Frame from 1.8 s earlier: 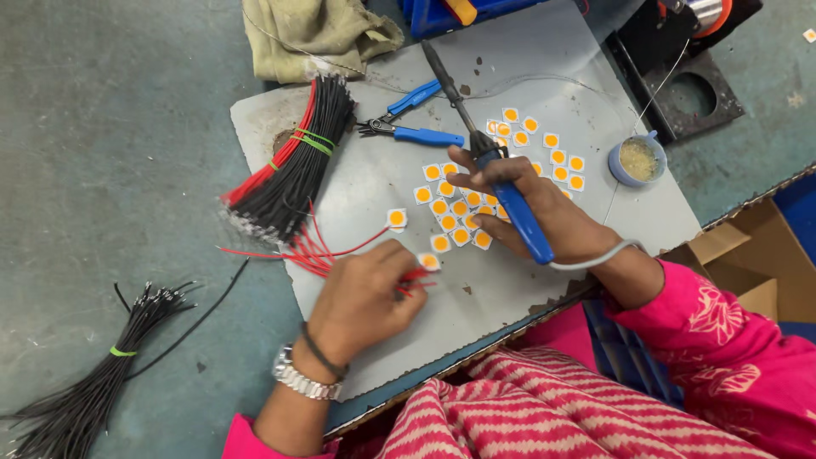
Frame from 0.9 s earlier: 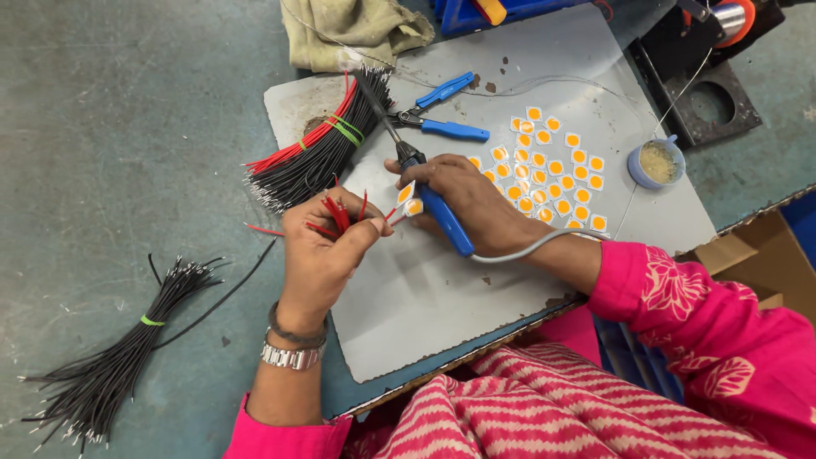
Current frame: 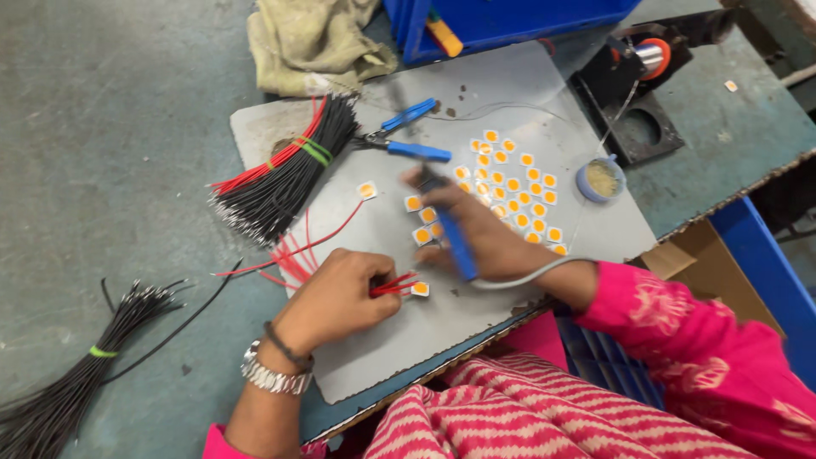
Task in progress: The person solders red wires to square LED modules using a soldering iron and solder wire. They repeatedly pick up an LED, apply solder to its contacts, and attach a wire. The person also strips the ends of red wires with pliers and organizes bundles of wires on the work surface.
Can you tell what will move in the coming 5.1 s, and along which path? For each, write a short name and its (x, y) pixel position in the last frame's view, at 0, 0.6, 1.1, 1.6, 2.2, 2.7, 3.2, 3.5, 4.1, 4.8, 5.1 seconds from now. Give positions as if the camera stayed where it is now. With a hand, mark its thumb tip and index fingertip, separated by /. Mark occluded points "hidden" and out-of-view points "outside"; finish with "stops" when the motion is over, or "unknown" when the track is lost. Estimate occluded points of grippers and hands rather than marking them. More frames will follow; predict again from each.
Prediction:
blue soldering iron: (435, 194) (484, 199) (476, 232) (549, 266) (533, 272) (530, 275) (582, 271) (637, 290) (618, 296) (628, 302) (618, 297)
bunch of loose red wires: (338, 277) (336, 281) (318, 274) (386, 286) (419, 287) (420, 284) (420, 286) (419, 285) stops
square LED module: (420, 289) (429, 256) (405, 232) (411, 212) (451, 241) stops
left hand: (393, 298)/(379, 289) (395, 279)/(401, 261) (382, 251)/(371, 255) (440, 294)/(450, 264) (478, 307)/(480, 295) (476, 313)/(480, 295) (474, 308)/(482, 296) (476, 309)/(483, 293) (472, 307)/(479, 296) stops
right hand: (421, 258)/(420, 204) (476, 238)/(468, 215) (470, 261)/(460, 245) (517, 290)/(540, 274) (498, 305)/(524, 282) (500, 299)/(524, 282) (576, 293)/(581, 264) (648, 287)/(646, 272) (585, 292)/(587, 286) (586, 297)/(593, 294) (576, 292)/(583, 289)

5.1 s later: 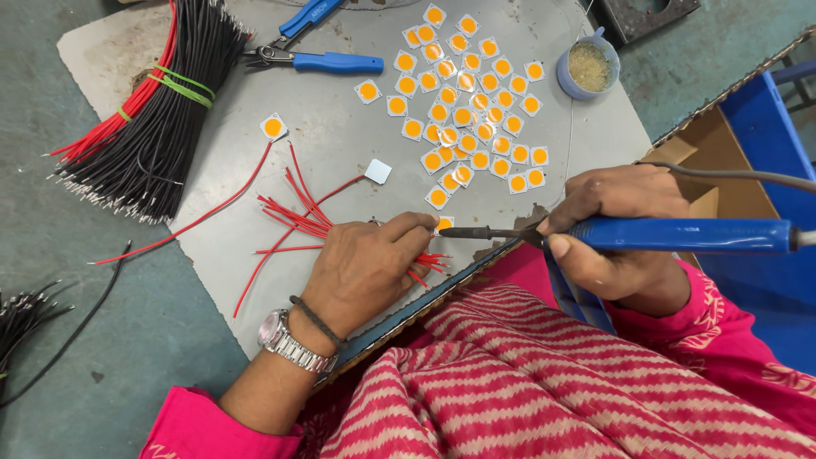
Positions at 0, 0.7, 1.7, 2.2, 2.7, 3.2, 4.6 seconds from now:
blue soldering iron: (615, 235) (640, 202) (755, 167) (742, 167) (745, 182) (739, 177) (475, 158)
bunch of loose red wires: (334, 233) (335, 230) (333, 224) (332, 222) (334, 224) (338, 221) (311, 219)
square LED module: (377, 171) (377, 171) (377, 171) (377, 171) (377, 171) (377, 171) (389, 153)
square LED module: (444, 226) (444, 226) (444, 226) (444, 226) (444, 226) (444, 226) (379, 128)
left hand: (410, 257)/(421, 240) (416, 253)/(418, 236) (414, 249)/(419, 231) (415, 247)/(419, 231) (415, 248)/(413, 239) (420, 241)/(428, 225) (400, 217)/(401, 197)
right hand: (550, 232)/(562, 225) (594, 199)/(597, 191) (722, 171)/(705, 168) (706, 169)/(695, 168) (702, 192)/(695, 183) (699, 187)/(693, 178) (451, 211)/(460, 173)

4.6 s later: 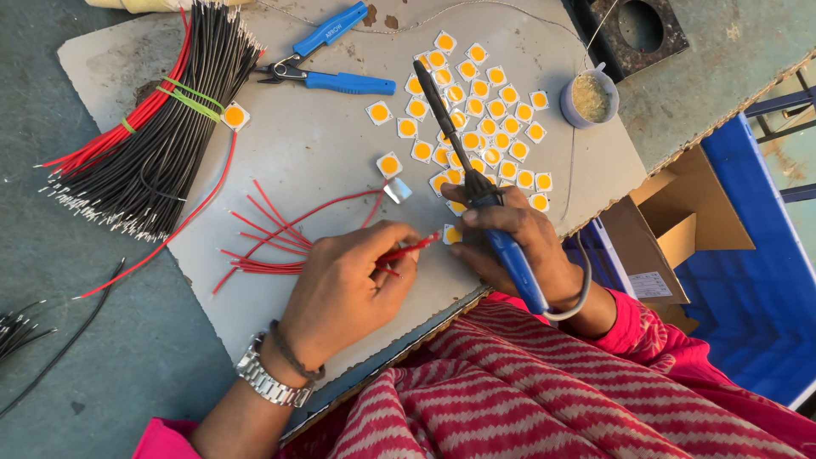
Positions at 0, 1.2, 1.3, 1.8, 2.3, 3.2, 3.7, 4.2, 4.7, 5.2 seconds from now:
blue soldering iron: (486, 200) (589, 224) (622, 228) (623, 247) (616, 257) (616, 248) (614, 271) (637, 244) (547, 185) (485, 212)
bunch of loose red wires: (319, 259) (336, 262) (338, 261) (343, 265) (342, 262) (344, 261) (345, 262) (346, 262) (318, 246) (300, 249)
square LED module: (389, 164) (402, 171) (402, 171) (402, 171) (402, 171) (402, 171) (402, 171) (402, 171) (394, 169) (328, 129)
square LED module: (453, 235) (448, 249) (448, 249) (448, 249) (448, 249) (448, 249) (448, 249) (448, 249) (427, 196) (403, 166)
square LED module: hidden (461, 208) (461, 208) (461, 208) (461, 208) (461, 208) (461, 208) (461, 208) (461, 208) (455, 239)
left hand: (410, 258)/(412, 238) (428, 291)/(427, 260) (429, 291)/(430, 260) (433, 297)/(428, 270) (433, 295)/(431, 265) (437, 286)/(435, 263) (439, 286)/(433, 266) (437, 290)/(433, 266) (414, 235)/(401, 224) (391, 217)/(391, 198)
right hand: (459, 250)/(473, 216) (594, 245)/(592, 198) (659, 248)/(638, 205) (590, 246)/(582, 237) (563, 256)/(570, 251) (565, 250)/(571, 244) (558, 267)/(564, 264) (602, 240)/(600, 233) (529, 212)/(534, 196) (472, 250)/(478, 234)

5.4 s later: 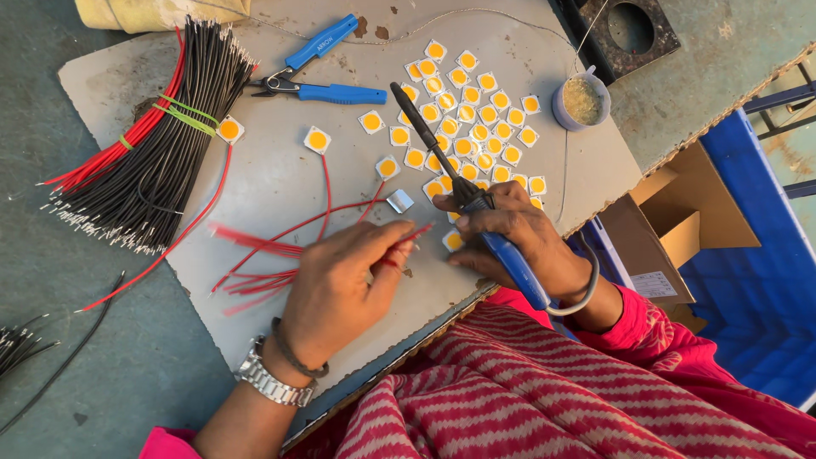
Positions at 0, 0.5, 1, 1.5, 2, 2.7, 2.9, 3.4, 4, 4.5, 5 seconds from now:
blue soldering iron: (479, 210) (475, 223) (475, 228) (622, 235) (599, 252) (605, 253) (612, 238) (508, 191) (471, 205) (472, 222) (535, 217)
bunch of loose red wires: (312, 261) (322, 272) (324, 270) (324, 270) (326, 270) (327, 270) (327, 271) (308, 262) (317, 267) (321, 265) (324, 265)
square LED module: (318, 140) (318, 140) (318, 140) (318, 140) (318, 140) (318, 140) (318, 140) (353, 153) (333, 145) stops
square LED module: (388, 167) (402, 183) stops
square LED module: (454, 240) (440, 254) (439, 261) (437, 261) (437, 261) (437, 261) (437, 261) (427, 220) (403, 187) (406, 198) (406, 198)
square LED module: hidden hidden hidden (455, 215) (455, 215) (455, 215) (455, 215) (455, 215) (439, 235) (432, 253) (433, 254)
left hand: (405, 248)/(408, 226) (429, 286)/(424, 270) (427, 298)/(416, 279) (422, 303)/(417, 279) (425, 298)/(416, 277) (426, 297)/(421, 274) (426, 296)/(419, 276) (409, 253)/(398, 247) (415, 257)/(418, 238) (423, 285)/(408, 276) (425, 289)/(419, 266)
right hand: (454, 262)/(465, 225) (449, 270)/(459, 237) (450, 278)/(461, 241) (642, 242)/(616, 215) (565, 252)/(562, 243) (571, 253)/(571, 243) (589, 234)/(581, 223) (481, 226)/(495, 199) (436, 253)/(456, 215) (439, 268)/(459, 235) (533, 246)/(538, 195)

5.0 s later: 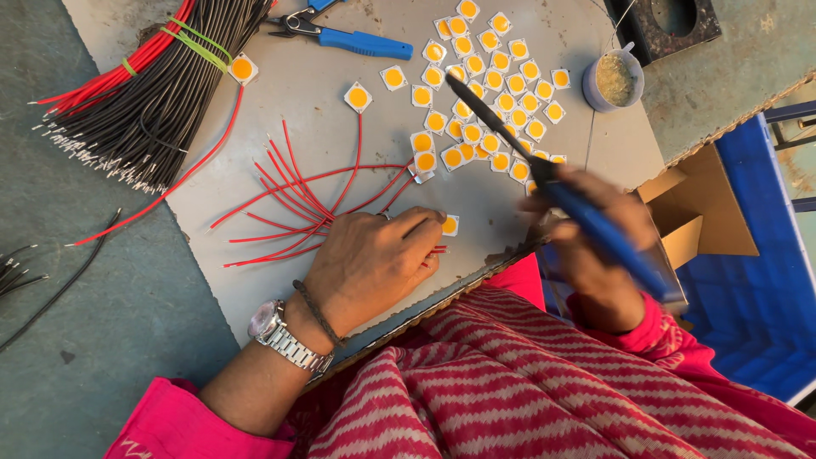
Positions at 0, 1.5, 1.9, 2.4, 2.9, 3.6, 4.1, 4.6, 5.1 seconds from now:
blue soldering iron: (561, 194) (620, 238) (623, 235) (627, 239) (623, 238) (629, 230) (506, 141) (508, 159) (500, 175)
bunch of loose red wires: (331, 224) (333, 225) (334, 224) (334, 226) (335, 229) (342, 228) (328, 221) (277, 214) (319, 212)
square LED module: (358, 97) (358, 97) (358, 97) (358, 97) (358, 97) (358, 97) (358, 97) (329, 85) (328, 75)
square LED module: (422, 142) (422, 142) (422, 142) (422, 142) (422, 142) (422, 142) (422, 142) (347, 84) (345, 84)
square LED module: (425, 161) (425, 161) (425, 161) (425, 161) (425, 161) (425, 161) (425, 161) (348, 98) (351, 91)
square LED module: (449, 226) (449, 226) (449, 226) (449, 226) (449, 226) (449, 226) (445, 209) (386, 110) (383, 115)
square LED module: hidden (451, 157) (451, 157) (451, 157) (451, 157) (451, 157) (451, 157) (456, 205) (454, 208)
left hand: (436, 260)/(432, 235) (432, 261)/(429, 238) (431, 259)/(430, 237) (432, 254)/(430, 240) (431, 256)/(429, 241) (437, 252)/(431, 245) (431, 241)/(421, 226) (376, 164)/(372, 145) (417, 228)/(418, 215)
right hand: (557, 224)/(566, 171) (577, 237)/(579, 224) (583, 232)/(585, 219) (595, 237)/(591, 223) (579, 236)/(576, 222) (602, 227)/(600, 213) (494, 167)/(485, 147) (461, 222)/(493, 174) (458, 222)/(482, 187)

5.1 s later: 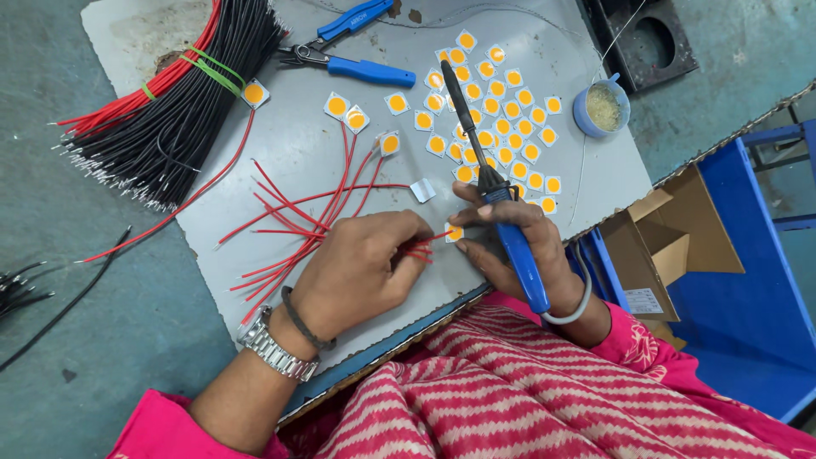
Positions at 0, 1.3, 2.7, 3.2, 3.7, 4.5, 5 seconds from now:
blue soldering iron: (500, 201) (642, 235) (621, 255) (518, 164) (515, 196) (497, 202) (510, 206)
bunch of loose red wires: (326, 236) (334, 239) (338, 241) (332, 235) (298, 226) (325, 234) (331, 239)
square LED module: (389, 144) (377, 141) (377, 141) (377, 141) (356, 124) hidden hidden
square LED module: (455, 232) (448, 238) (448, 238) (448, 238) (411, 144) (411, 158) (411, 158)
square LED module: hidden (461, 175) (461, 175) (461, 175) (461, 175) (446, 235) (447, 239)
left hand: (421, 252)/(422, 239) (434, 272)/(428, 254) (435, 280)/(428, 256) (433, 262)/(428, 247) (395, 204)/(400, 181) (431, 256)/(422, 252) (433, 274)/(431, 247)
right hand: (459, 246)/(484, 213) (659, 228)/(647, 211) (585, 246)/(586, 237) (504, 184)/(499, 160) (477, 242)/(498, 212) (454, 251)/(481, 216) (477, 248)/(500, 216)

